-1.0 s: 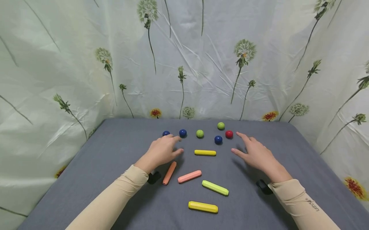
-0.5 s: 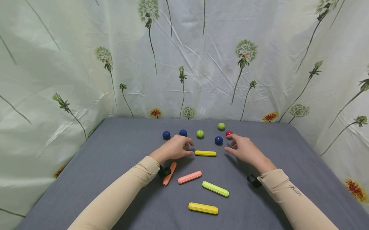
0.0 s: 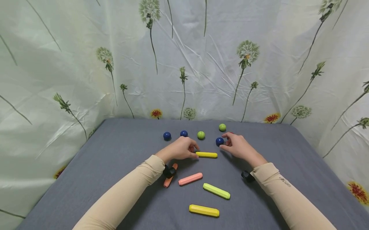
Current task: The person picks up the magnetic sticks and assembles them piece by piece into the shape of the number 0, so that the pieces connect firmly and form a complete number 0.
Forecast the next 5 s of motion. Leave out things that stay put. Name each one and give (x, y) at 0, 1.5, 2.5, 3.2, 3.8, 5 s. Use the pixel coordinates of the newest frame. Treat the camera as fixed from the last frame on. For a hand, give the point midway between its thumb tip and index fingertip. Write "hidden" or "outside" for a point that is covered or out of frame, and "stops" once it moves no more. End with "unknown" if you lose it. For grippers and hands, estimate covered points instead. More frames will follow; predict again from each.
yellow magnetic stick: (206, 155) (207, 155) (205, 146) stops
left hand: (197, 155) (198, 157) (197, 149) (199, 149) (199, 149) (192, 137)

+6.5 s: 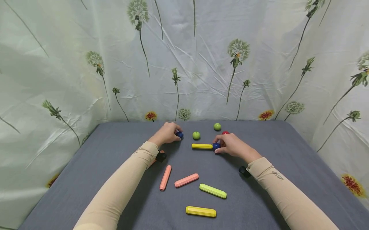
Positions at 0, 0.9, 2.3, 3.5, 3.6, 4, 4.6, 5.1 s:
blue magnetic ball: (180, 135) (182, 137) (187, 146) stops
left hand: (180, 136) (183, 139) (188, 147) (191, 146) (191, 146) (188, 144) (188, 164) (191, 176)
right hand: (213, 150) (214, 149) (213, 149) (215, 148) (215, 148) (214, 148) (212, 147) (202, 145)

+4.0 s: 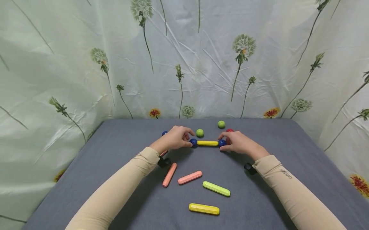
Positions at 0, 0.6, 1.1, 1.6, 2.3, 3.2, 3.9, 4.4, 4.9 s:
salmon-pink magnetic stick: (190, 178) (190, 178) (190, 178) (191, 177) (191, 177) (191, 177) (188, 169) (187, 161) (189, 159)
left hand: (192, 142) (192, 162) (194, 174) (194, 179) (195, 180) (195, 179) (191, 169) (188, 160) (189, 158)
right hand: (218, 146) (216, 145) (206, 143) (196, 143) (191, 144) stops

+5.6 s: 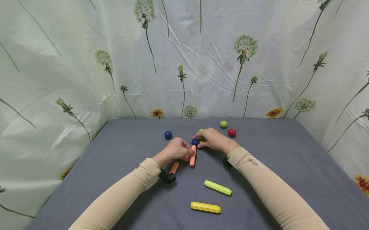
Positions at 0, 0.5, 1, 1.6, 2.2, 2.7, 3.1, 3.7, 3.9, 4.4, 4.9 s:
blue magnetic ball: (168, 135) (168, 135) (168, 135) (168, 135) (168, 135) (168, 135) (169, 136) (169, 137) (170, 138) (177, 143) (184, 153)
left hand: (193, 155) (194, 154) (194, 154) (181, 141) (166, 131) (169, 134) (169, 135) (170, 137) (171, 138) (177, 144) (184, 155)

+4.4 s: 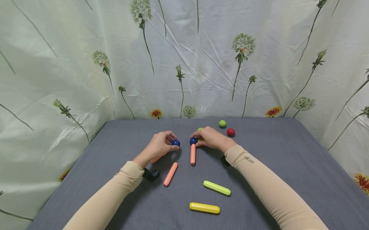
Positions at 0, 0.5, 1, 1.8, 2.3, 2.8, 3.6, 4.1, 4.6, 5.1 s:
blue magnetic ball: (176, 144) (182, 154) (188, 163) (191, 168) (193, 168) (193, 167) stops
left hand: (176, 145) (183, 156) (188, 166) (190, 170) (192, 170) (193, 168) (191, 167) (179, 164) (174, 166) (175, 168)
right hand: (191, 143) (191, 143) (192, 142) (192, 142) (192, 143) (191, 142) (191, 141) (193, 142) (193, 153) (191, 165)

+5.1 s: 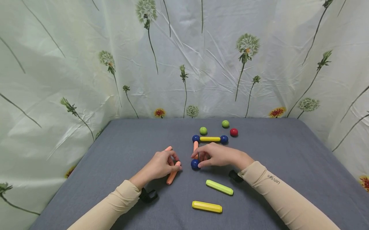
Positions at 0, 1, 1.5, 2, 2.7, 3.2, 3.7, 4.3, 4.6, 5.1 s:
salmon-pink magnetic stick: (174, 173) (174, 174) (177, 175) (184, 177) (190, 178) stops
left hand: (178, 167) (176, 172) (178, 172) (185, 175) (190, 175) (191, 175) (192, 173) (189, 162) (193, 159) (195, 160)
right hand: (194, 164) (193, 164) (193, 163) (193, 163) (193, 162) (193, 163) (193, 163) (203, 171) (204, 189) (207, 209)

